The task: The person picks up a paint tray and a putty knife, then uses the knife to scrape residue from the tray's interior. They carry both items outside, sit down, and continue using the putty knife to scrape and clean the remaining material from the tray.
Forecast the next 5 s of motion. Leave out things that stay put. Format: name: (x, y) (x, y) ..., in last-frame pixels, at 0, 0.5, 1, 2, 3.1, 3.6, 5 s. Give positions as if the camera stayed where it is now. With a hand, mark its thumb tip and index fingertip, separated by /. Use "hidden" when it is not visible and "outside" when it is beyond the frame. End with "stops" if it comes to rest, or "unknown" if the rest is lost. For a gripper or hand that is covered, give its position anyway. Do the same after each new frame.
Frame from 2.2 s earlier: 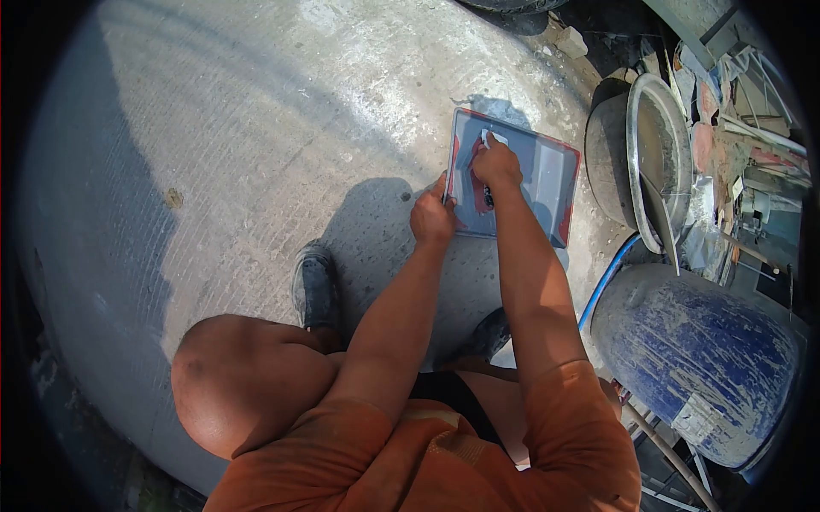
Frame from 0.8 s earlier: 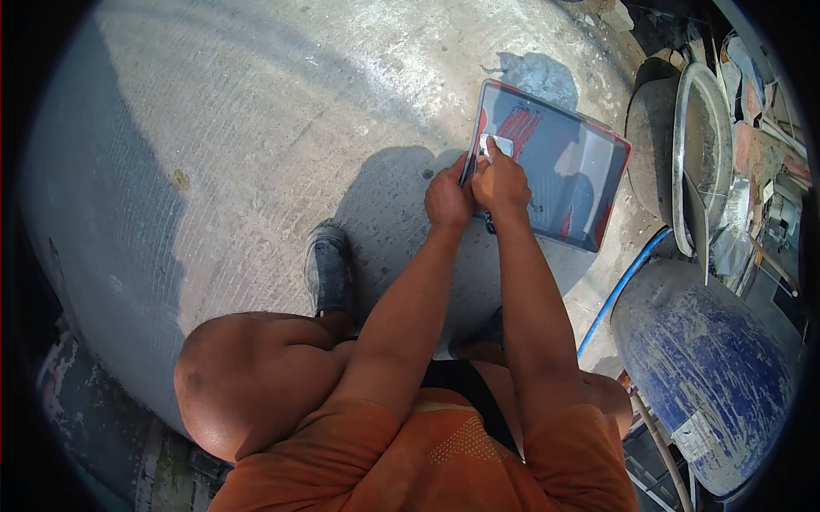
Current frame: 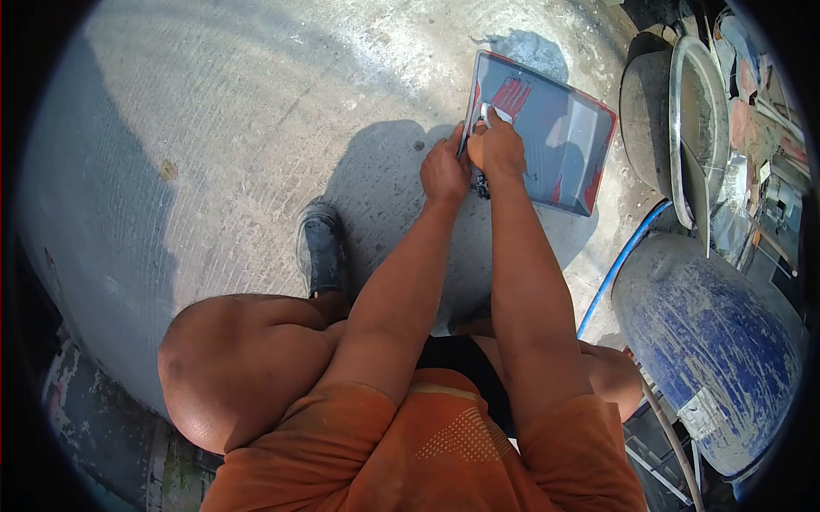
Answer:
red paint tray coated in gray: (538, 134) (541, 133) (539, 137) (538, 143) (539, 149) (541, 148) (539, 162)
putty knife with worn orange-black handle: (489, 150) (504, 118) (504, 132) (497, 146) (490, 170) (496, 130) (415, 168)
left hand: (468, 151)/(460, 127) (473, 150)/(464, 123) (470, 164)/(461, 142) (466, 165)/(458, 140) (466, 173)/(457, 150) (468, 170)/(459, 145) (507, 109)/(485, 95)
right hand: (483, 125)/(492, 110) (499, 92)/(508, 79) (496, 111)/(505, 96) (487, 122)/(493, 106) (478, 143)/(485, 126) (489, 104)/(495, 88) (533, 157)/(545, 145)

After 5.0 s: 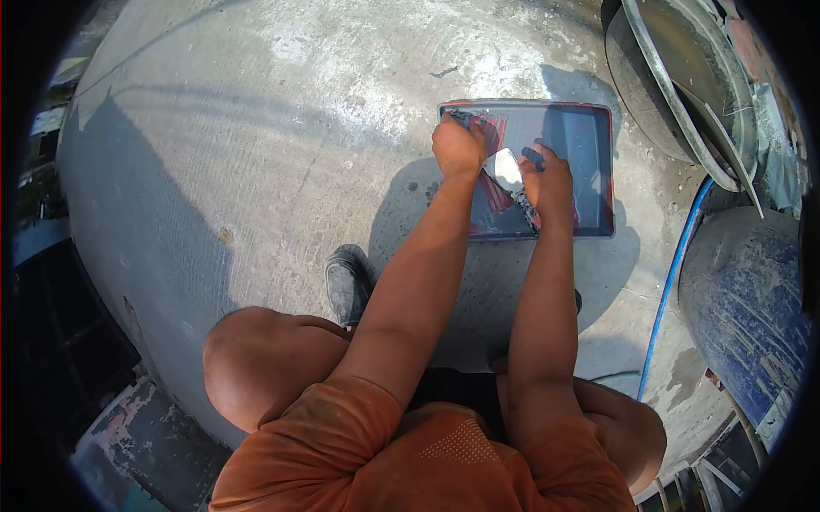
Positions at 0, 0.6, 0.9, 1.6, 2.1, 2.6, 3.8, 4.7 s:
red paint tray coated in gray: (530, 170) (476, 191) (435, 202) stops
small gray paint-soaked rag: (461, 119) (448, 102) (447, 122) (456, 134) (456, 139) (455, 135) (468, 147) (458, 144)
left hand: (476, 127)/(456, 122) (457, 108)/(450, 104) (450, 122)/(442, 124) (461, 143)/(455, 136) (455, 148)/(450, 140) (454, 131)/(456, 133) (467, 158)/(466, 154) (464, 153)/(457, 146)
right hand: (520, 167)/(534, 150) (588, 188)/(599, 178) (525, 190)/(533, 165) (587, 284)/(589, 222) unknown

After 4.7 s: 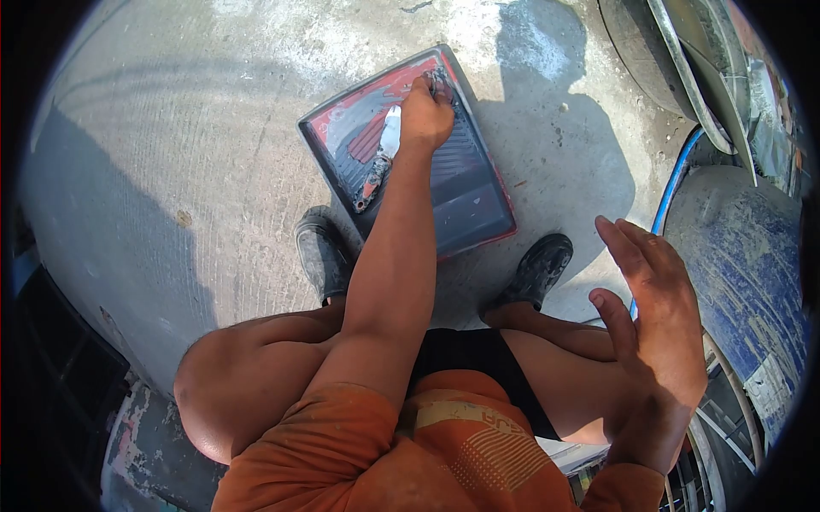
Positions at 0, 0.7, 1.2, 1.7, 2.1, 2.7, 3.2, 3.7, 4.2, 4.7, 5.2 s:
small gray paint-soaked rag: (437, 84) (455, 103) (444, 101) (451, 107) (449, 100) (444, 100) (451, 103) (453, 100) (450, 104) (452, 92) (439, 99)
left hand: (445, 93)/(435, 87) (454, 115)/(448, 105) (452, 110)/(450, 113) (457, 116)/(446, 104) (460, 115)/(453, 109) (445, 100)/(448, 102) (458, 114)/(449, 104) (457, 113)/(449, 107) (444, 98)/(449, 100) (456, 106)/(458, 112) (433, 90)/(439, 93)

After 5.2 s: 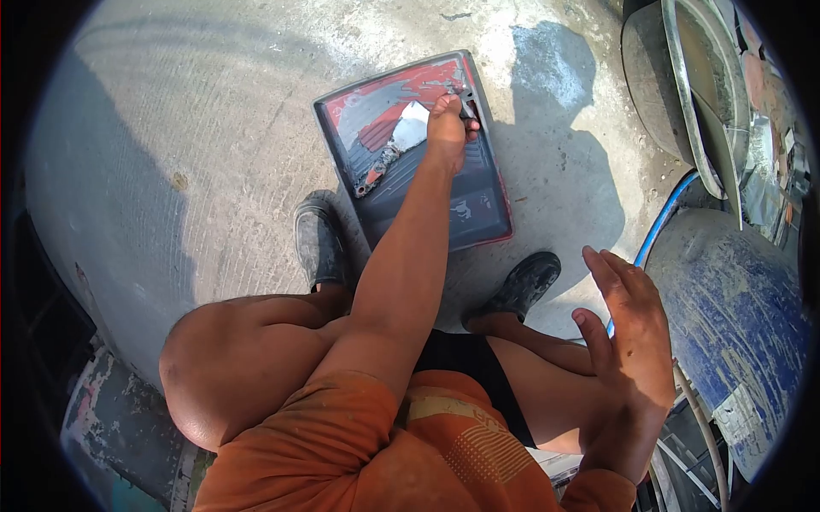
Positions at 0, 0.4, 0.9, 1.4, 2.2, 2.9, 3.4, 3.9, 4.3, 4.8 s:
red paint tray coated in gray: (414, 156) (403, 150) (422, 184) (405, 204) (410, 202) (414, 202) (414, 201) (413, 201) (413, 201) (420, 205)
small gray paint-soaked rag: (463, 106) (438, 94) (472, 117) (463, 130) (466, 111) (479, 127) (464, 127) (464, 125) (477, 134) (483, 133)
left hand: (458, 97)/(464, 101) (425, 86)/(436, 88) (488, 120)/(486, 141) (453, 112)/(461, 131) (470, 107)/(479, 126) (477, 141)/(476, 136) (468, 123)/(466, 121) (460, 113)/(463, 115) (484, 133)/(478, 138) (495, 134)/(487, 141)
right hand: (582, 311)/(594, 251) (571, 304)/(582, 244) (496, 233)/(507, 223) (482, 253)/(490, 248) (484, 257)/(492, 253) stops

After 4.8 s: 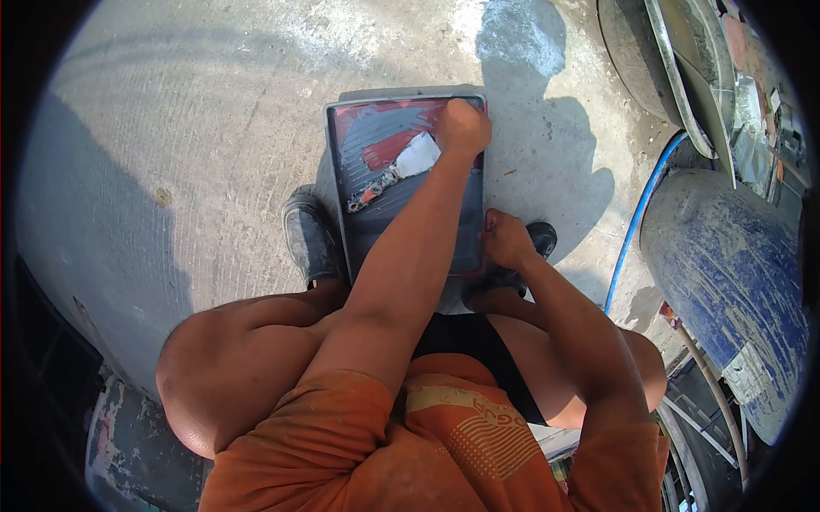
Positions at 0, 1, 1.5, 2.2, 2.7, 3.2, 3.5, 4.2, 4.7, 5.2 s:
red paint tray coated in gray: (409, 188) (412, 185) (412, 182) (413, 183) (423, 181) stops
small gray paint-soaked rag: (466, 110) (479, 107) (475, 86) (481, 100) (498, 99) (494, 96) (490, 88) (502, 86) hidden hidden
left hand: (477, 109)/(470, 117) (480, 112)/(482, 104) (478, 97)/(475, 95) (485, 109)/(482, 103) (495, 106)/(495, 104) (491, 99)/(491, 92) (493, 105)/(497, 92) (509, 105)/(510, 98) stops

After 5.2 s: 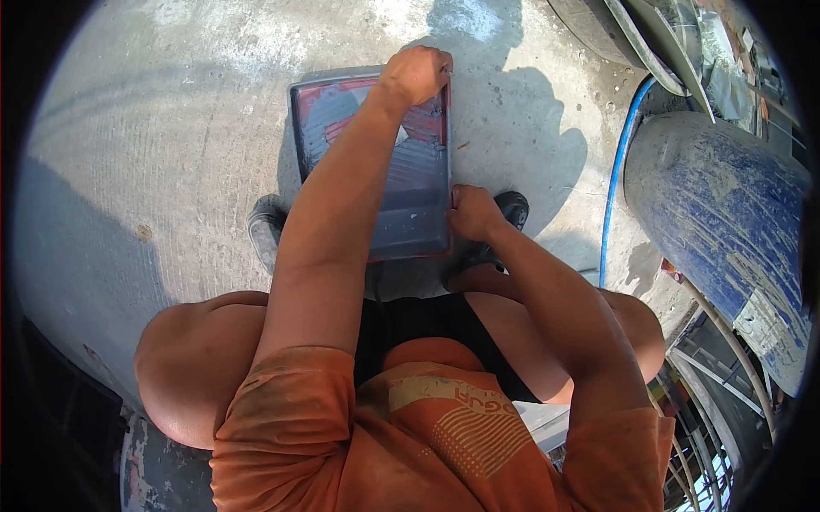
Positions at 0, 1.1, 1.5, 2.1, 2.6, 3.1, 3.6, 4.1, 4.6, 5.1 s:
small gray paint-soaked rag: hidden (439, 83) (435, 83) (441, 77) (440, 72) (440, 68) (435, 72) (429, 76) (424, 81) (420, 77)
left hand: (441, 75)/(443, 67) (446, 79)/(439, 81) (444, 77)/(443, 86) (440, 82)/(437, 70) (434, 71)/(445, 66) (437, 69)/(440, 63) (439, 75)/(442, 69) (436, 76)/(433, 67) (436, 78)/(432, 76) (439, 74)/(437, 82)

